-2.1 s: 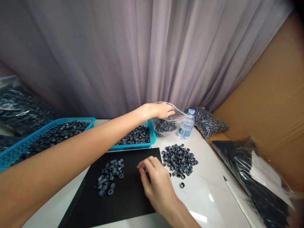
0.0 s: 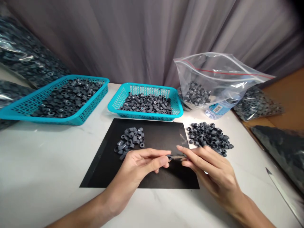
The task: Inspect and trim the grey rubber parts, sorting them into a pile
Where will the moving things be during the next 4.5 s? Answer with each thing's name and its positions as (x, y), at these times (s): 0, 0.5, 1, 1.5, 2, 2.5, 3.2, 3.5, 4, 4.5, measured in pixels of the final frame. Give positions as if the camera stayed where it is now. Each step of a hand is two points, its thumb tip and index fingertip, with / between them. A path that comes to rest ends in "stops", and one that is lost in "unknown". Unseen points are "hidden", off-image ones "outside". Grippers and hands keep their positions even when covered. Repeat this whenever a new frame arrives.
small metal thread snips: (181, 158) (180, 159) (181, 160) (181, 160) (181, 160) (182, 161) (185, 160) (182, 161) (182, 161) (184, 164)
grey rubber ring: (169, 158) (170, 160) (171, 162) (169, 160) (171, 163) (172, 163) (172, 162) (171, 162) (172, 164) (173, 166)
left hand: (168, 157)/(171, 152) (168, 160)/(172, 156) (168, 160)/(170, 157) (168, 159)/(171, 154) (169, 160)/(170, 159) (169, 160)/(171, 160) (170, 161)/(172, 159) (169, 160)/(170, 157) (166, 162)/(168, 159) (167, 162)/(170, 161)
right hand: (188, 163)/(179, 147) (187, 163)/(180, 148) (188, 163)/(181, 149) (189, 163)/(181, 149) (188, 164)/(181, 150) (188, 163)/(181, 150) (192, 162)/(185, 149) (189, 163)/(182, 149) (189, 164)/(184, 151) (190, 164)/(185, 152)

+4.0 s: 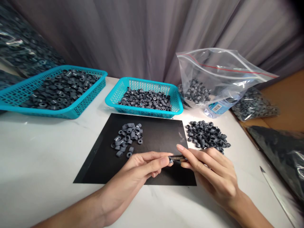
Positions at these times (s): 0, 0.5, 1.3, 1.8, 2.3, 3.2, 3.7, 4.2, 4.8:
small metal thread snips: (181, 158) (182, 161) (184, 158) (182, 159) (183, 162) (187, 150) (170, 145) (168, 146) (167, 146)
grey rubber ring: (171, 161) (172, 162) (171, 159) (171, 160) (172, 162) (171, 161) (180, 119) hidden hidden
left hand: (164, 159)/(166, 156) (166, 159)/(169, 158) (166, 159)/(168, 155) (167, 160)/(169, 156) (167, 161)/(171, 160) (167, 160)/(169, 158) (184, 116)/(182, 119) (224, 53)/(220, 59) (248, 44)/(238, 57)
right hand: (187, 161)/(184, 147) (188, 162)/(184, 149) (190, 159)/(186, 146) (186, 161)/(184, 148) (188, 163)/(186, 149) (190, 154)/(186, 140) (176, 148)/(171, 134) (172, 149)/(167, 136) (172, 148)/(166, 137)

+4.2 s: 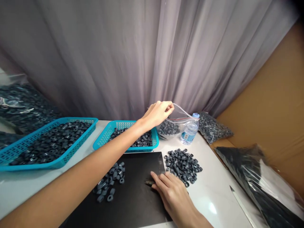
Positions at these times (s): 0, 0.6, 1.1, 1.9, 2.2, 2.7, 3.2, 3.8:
small metal thread snips: (151, 184) (151, 184) (162, 181) (182, 177) (185, 171) (159, 183) (155, 186) (159, 188)
left hand: (175, 111)/(175, 113) (177, 114)/(178, 117) (172, 176)/(174, 167) (167, 177)/(174, 170) (166, 173)/(169, 167) (177, 110)/(177, 111) (149, 137)/(152, 135) (113, 175)/(118, 171)
right hand: (155, 186)/(150, 173) (155, 186)/(150, 174) (169, 173)/(164, 167) (170, 174)/(172, 180) (175, 165)/(175, 172) (155, 186)/(159, 183) (159, 188)/(156, 178) (157, 196)/(159, 180)

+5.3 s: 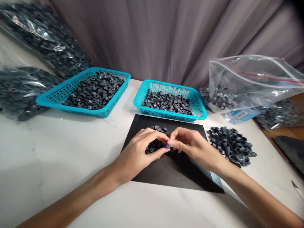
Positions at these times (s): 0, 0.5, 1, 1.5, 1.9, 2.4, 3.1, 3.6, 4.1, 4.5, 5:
small metal thread snips: hidden (212, 164) (212, 163) (212, 161) (194, 146) (192, 145) (201, 152) (175, 146) (189, 152) (205, 159) (202, 155)
grey rubber ring: (168, 146) (175, 146) hidden hidden hidden hidden hidden hidden hidden hidden hidden
grey rubber ring: hidden hidden (169, 142) (176, 139) hidden hidden hidden hidden hidden hidden hidden
grey rubber ring: hidden hidden hidden hidden hidden hidden hidden hidden (166, 146) (181, 144) hidden
left hand: (167, 147)/(169, 143) (166, 145)/(172, 144) (165, 143)/(169, 141) (165, 141)/(166, 137) (165, 144)/(169, 139) (165, 146)/(169, 140) (151, 141)/(152, 140) (148, 139)/(150, 141) (162, 149)/(165, 148) (162, 146)/(162, 146) (164, 151)/(165, 149)
right hand: (168, 143)/(171, 146) (174, 144)/(174, 146) (169, 144)/(166, 141) (175, 142)/(175, 141) (173, 149)/(174, 147) (179, 148)/(176, 138) (195, 158)/(193, 156) (167, 146)/(166, 144) (170, 145)/(170, 148) (182, 144)/(183, 148) (195, 158)/(193, 157)

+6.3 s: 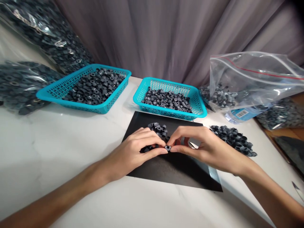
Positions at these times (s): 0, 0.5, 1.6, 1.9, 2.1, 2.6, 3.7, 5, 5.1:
small metal thread snips: (193, 146) (198, 150) (194, 160) (192, 159) (193, 157) (192, 159) (189, 163) stops
grey rubber ring: (168, 148) (170, 147) (170, 150) (173, 150) (176, 150) (175, 151) (178, 161) (181, 164) (181, 163)
left hand: (165, 152)/(166, 151) (168, 150)/(171, 146) (174, 155)/(171, 148) (176, 155)/(177, 148) (175, 151)/(176, 146) (173, 147)/(176, 145) (179, 158)/(184, 158) (183, 164)/(187, 159) (183, 163)/(187, 159)
right hand: (174, 150)/(170, 149) (181, 152)/(180, 143) (189, 165)/(185, 154) (192, 167)/(187, 150) (193, 164)/(189, 149) (194, 167)/(190, 149) (192, 169)/(188, 151) (194, 171)/(192, 153) (194, 171)/(192, 153)

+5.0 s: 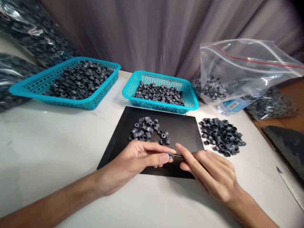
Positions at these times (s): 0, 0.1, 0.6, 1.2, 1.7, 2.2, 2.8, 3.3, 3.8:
small metal thread snips: (180, 156) (180, 156) (180, 156) (194, 134) (189, 138) (190, 138) (194, 147) (193, 142) hidden
grey rubber ring: (170, 158) (170, 157) (169, 155) (164, 153) hidden hidden hidden hidden hidden
left hand: (171, 157)/(177, 152) (171, 157)/(176, 152) (169, 157)/(175, 149) (164, 158)/(170, 151) (160, 155)/(160, 140) (147, 154)/(151, 141) (149, 148)/(153, 142) (135, 152)/(141, 147) (131, 130)/(130, 132)
right hand: (184, 164)/(180, 146) (184, 164)/(181, 146) (185, 162)/(181, 144) (196, 143)/(194, 127) (191, 143)/(189, 132) (191, 143)/(192, 132) (188, 146)/(187, 134) (183, 151)/(179, 140) (158, 138)/(154, 137)

